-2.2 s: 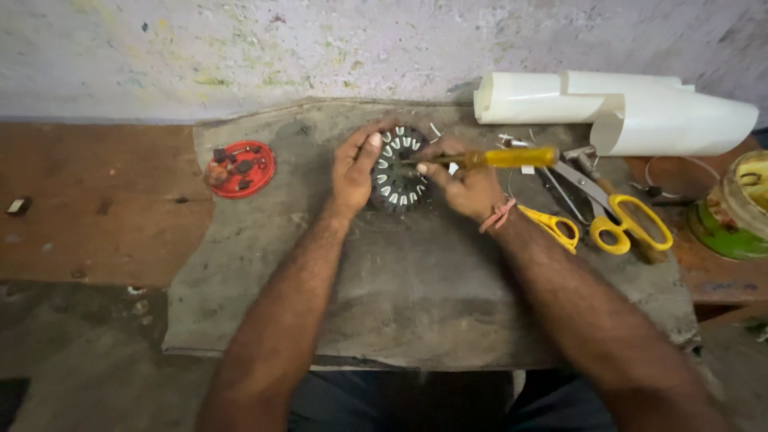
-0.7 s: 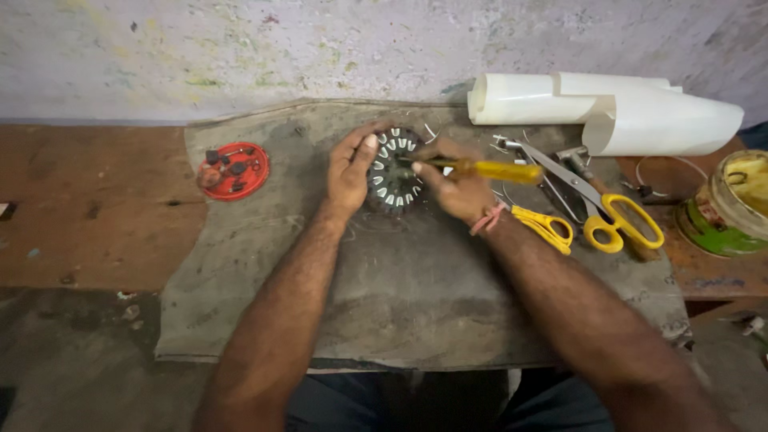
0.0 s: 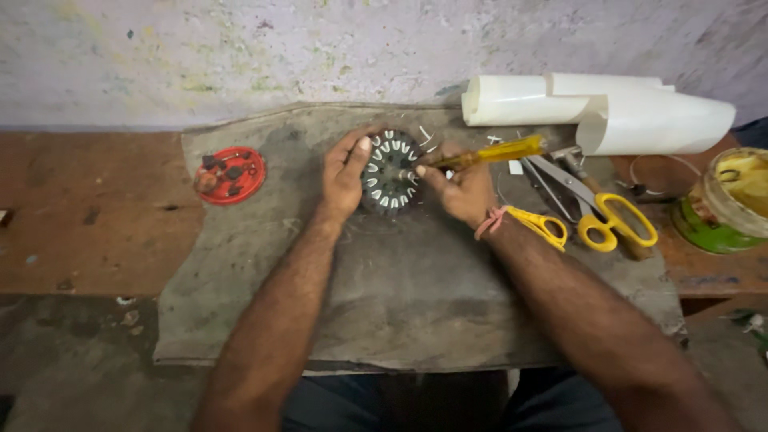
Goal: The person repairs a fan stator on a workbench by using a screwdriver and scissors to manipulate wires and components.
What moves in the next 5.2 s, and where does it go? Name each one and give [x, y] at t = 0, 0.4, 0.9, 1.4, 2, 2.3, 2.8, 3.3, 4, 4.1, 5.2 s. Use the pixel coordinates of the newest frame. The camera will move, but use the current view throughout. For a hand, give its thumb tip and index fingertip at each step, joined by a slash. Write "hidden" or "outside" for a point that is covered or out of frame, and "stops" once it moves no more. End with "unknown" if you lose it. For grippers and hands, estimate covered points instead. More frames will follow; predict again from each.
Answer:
yellow-handled screwdriver: [480, 155] [494, 149] [482, 153] [486, 149] [484, 153] [474, 159] [464, 149] [475, 74] [424, 133] [430, 125] [424, 157]
right hand: [419, 164]/[422, 159] [423, 155]/[426, 152] [419, 163]/[424, 160] [424, 157]/[430, 156] [424, 156]/[429, 154] [417, 164]/[422, 163] [417, 141]/[418, 133] [416, 114]/[418, 115] [410, 139]/[406, 130] [407, 140]/[404, 130] [409, 142]/[399, 132]

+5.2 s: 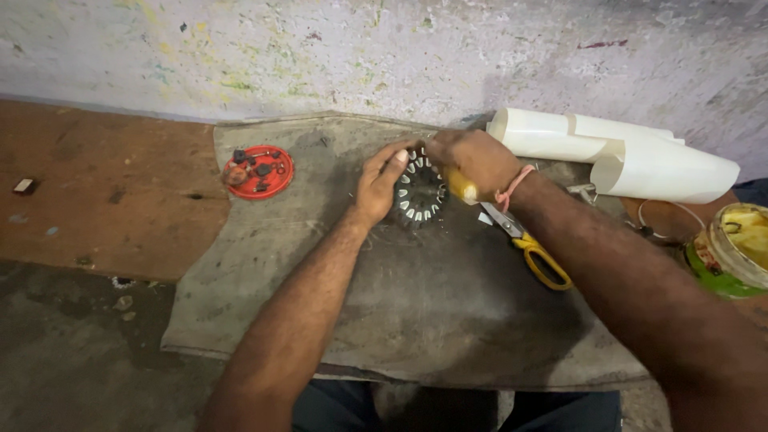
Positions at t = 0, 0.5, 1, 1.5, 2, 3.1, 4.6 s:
round black fan stator with white slot insulation: [419, 186] [414, 189] [421, 188] [420, 189] [422, 187] [419, 189] [435, 200]
yellow-handled screwdriver: [454, 179] [428, 184] [500, 103] [505, 103] [496, 100] [456, 158] [549, 198]
left hand: [403, 156]/[416, 146] [401, 157]/[415, 146] [403, 157]/[415, 147] [405, 156]/[418, 147] [403, 157]/[414, 148] [402, 157]/[414, 148] [440, 211]/[429, 152]
right hand: [442, 164]/[433, 153] [441, 174]/[425, 159] [452, 137]/[450, 142] [451, 136]/[457, 135] [446, 142]/[450, 144] [443, 163]/[434, 151] [496, 187]/[497, 185]

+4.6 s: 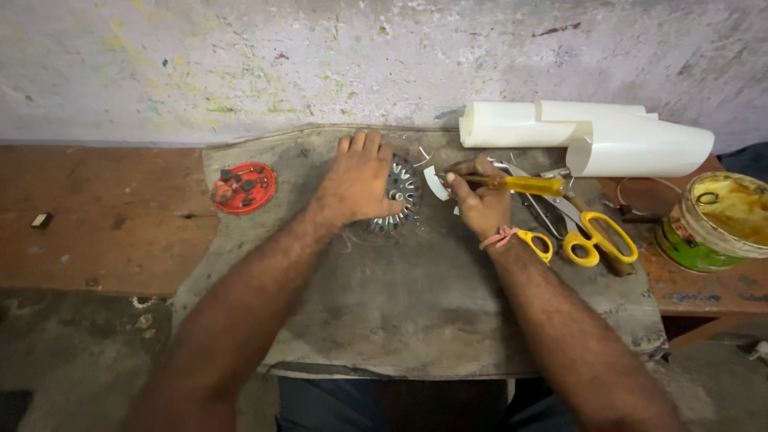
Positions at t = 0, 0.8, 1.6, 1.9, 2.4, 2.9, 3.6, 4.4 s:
round black fan stator with white slot insulation: [394, 194] [389, 189] [413, 197] [412, 196] [414, 200] [415, 203] [390, 199] [377, 202]
yellow-handled screwdriver: [502, 182] [479, 157] [483, 212] [475, 233] [523, 135] [460, 197] [438, 223] [438, 223]
left hand: [400, 205]/[383, 149] [365, 144]/[375, 151] [413, 160]/[429, 156] [413, 164]/[430, 159] [415, 162]/[414, 142] [428, 173]/[390, 144] [414, 232]/[390, 158] [375, 178]/[355, 148]
right hand: [450, 176]/[452, 174] [416, 160]/[417, 151] [438, 184]/[437, 176] [442, 176]/[442, 195] [520, 183]/[523, 175] [477, 235]/[487, 216] [533, 226]/[545, 210] [547, 196]/[553, 186]

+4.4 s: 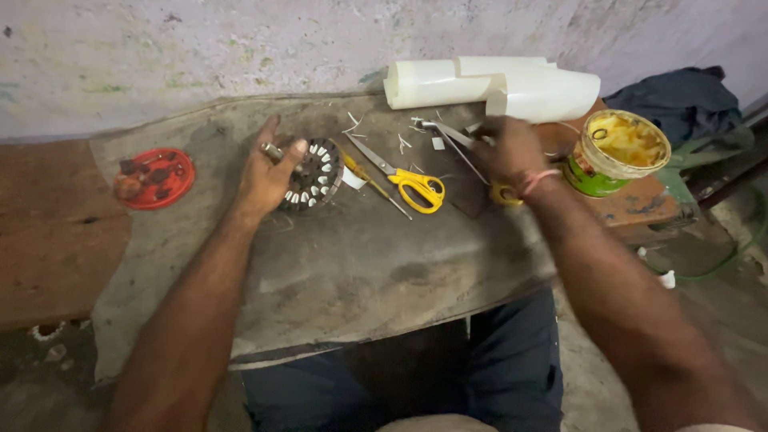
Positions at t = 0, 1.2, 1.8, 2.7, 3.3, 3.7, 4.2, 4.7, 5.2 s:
left hand: [302, 148]/[274, 120] [329, 231]/[299, 139] [336, 212]/[278, 144] [331, 205]/[272, 140] [337, 207]/[279, 144] [332, 204]/[275, 143] [333, 206]/[279, 144] stops
right hand: [470, 145]/[474, 135] [336, 149]/[341, 153] [343, 169]/[345, 162] [337, 177]/[340, 169] [335, 160]/[340, 155] [332, 176]/[336, 167] [335, 171]/[337, 166] [326, 158]/[329, 151] [328, 148]/[333, 142]

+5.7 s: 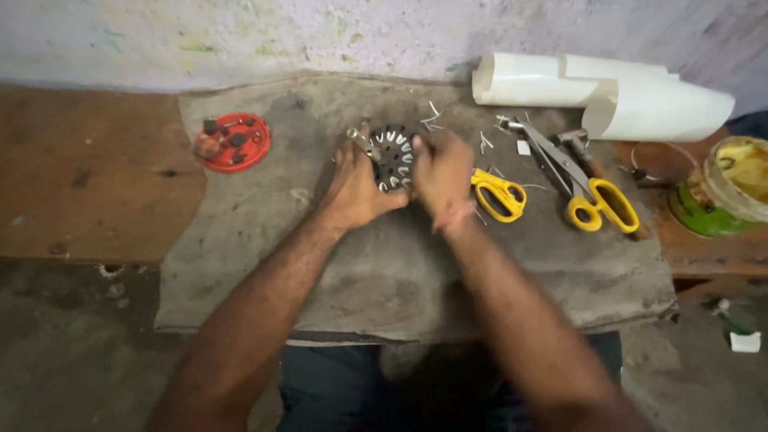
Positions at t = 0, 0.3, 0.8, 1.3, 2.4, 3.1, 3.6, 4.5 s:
left hand: [413, 192]/[369, 121] [410, 190]/[362, 116] [410, 196]/[365, 120] [409, 191]/[362, 116] [410, 196]/[369, 118] [414, 207]/[372, 118] [407, 211]/[378, 120] [406, 210]/[377, 114]
right hand: [417, 138]/[421, 134] [423, 158]/[426, 159] [428, 156]/[432, 145] [418, 162]/[419, 151] [419, 166]/[423, 157] [425, 153]/[428, 146] [423, 173]/[427, 167] [424, 159]/[426, 156]

